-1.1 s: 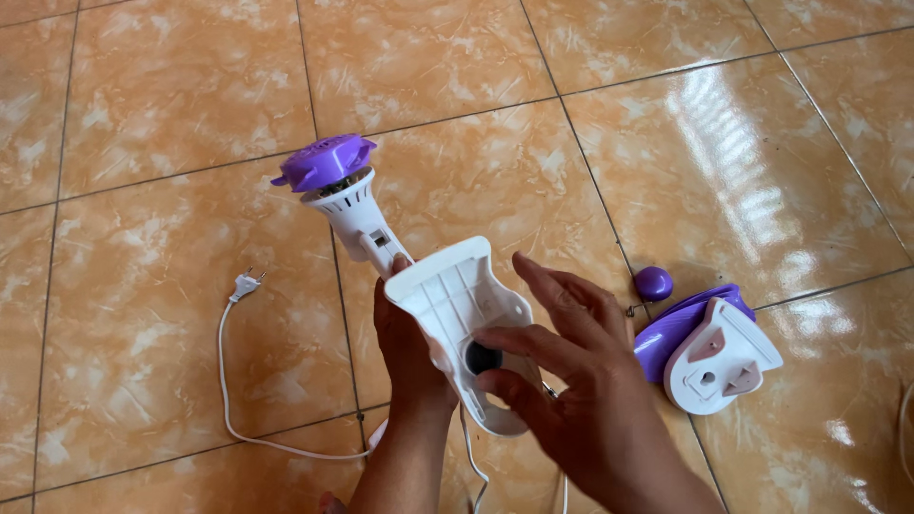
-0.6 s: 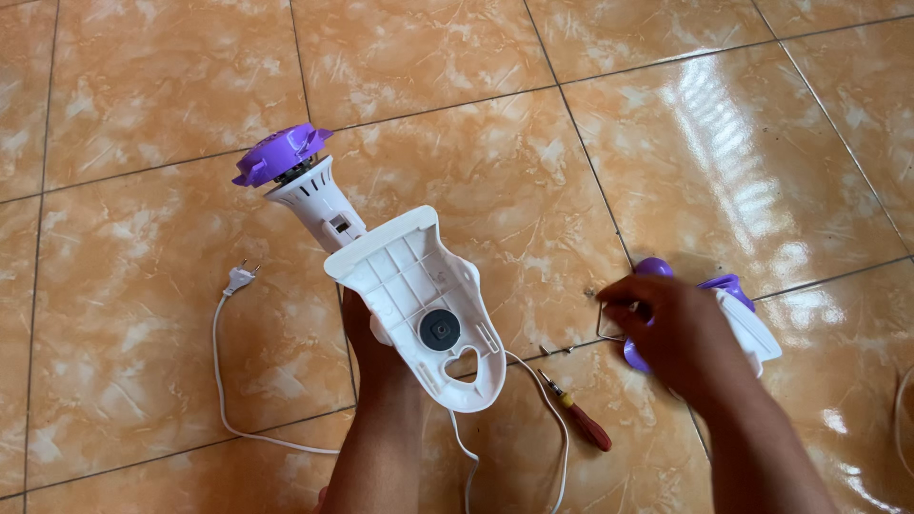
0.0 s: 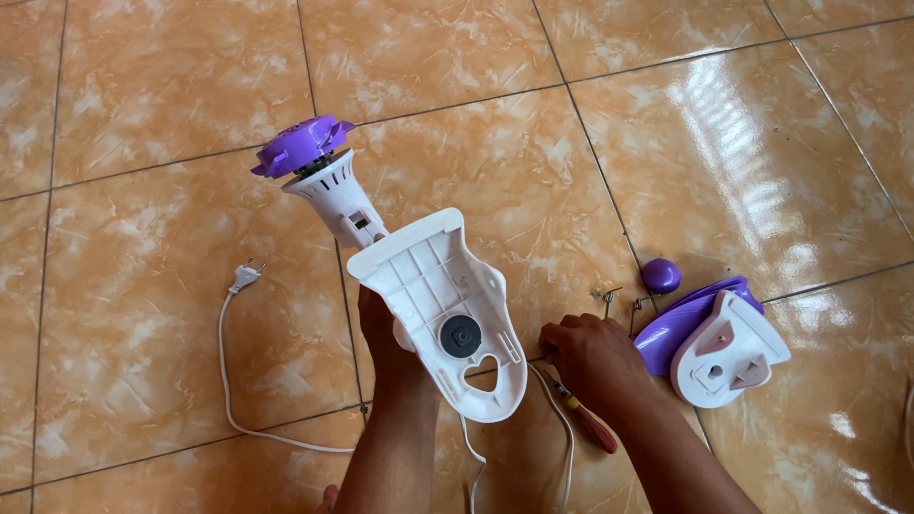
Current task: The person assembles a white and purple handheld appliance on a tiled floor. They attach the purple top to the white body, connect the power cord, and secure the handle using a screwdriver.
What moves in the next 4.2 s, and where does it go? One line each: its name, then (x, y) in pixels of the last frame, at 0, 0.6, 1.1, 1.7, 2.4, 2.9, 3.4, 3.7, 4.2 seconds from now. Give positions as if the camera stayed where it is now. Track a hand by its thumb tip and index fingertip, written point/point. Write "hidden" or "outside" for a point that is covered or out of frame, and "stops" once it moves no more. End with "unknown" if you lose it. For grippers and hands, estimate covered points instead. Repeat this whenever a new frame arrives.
dark round plastic washer: (460, 336) (468, 347) (484, 363) (498, 355) (504, 343) (500, 343) (498, 343) (522, 345) (501, 343)
small metal screw: (572, 331) (600, 303) (548, 382) (502, 360) (507, 351) (511, 347) (507, 347) (536, 340) (511, 347)
left hand: (391, 253)/(413, 256) (377, 243)/(401, 241) (376, 248)/(400, 242) (381, 246)/(409, 243) (382, 250)/(405, 260) (380, 251)/(399, 257) (379, 252)/(396, 253) (370, 255)/(389, 248) (383, 249)/(401, 255)
right hand: (550, 351)/(549, 350) (621, 307)/(613, 294) (567, 401)/(571, 381) (522, 378)/(528, 355) (512, 355)/(525, 338) (516, 376)/(524, 337) (516, 370)/(519, 338) (545, 359)/(539, 339) (521, 367)/(523, 345)

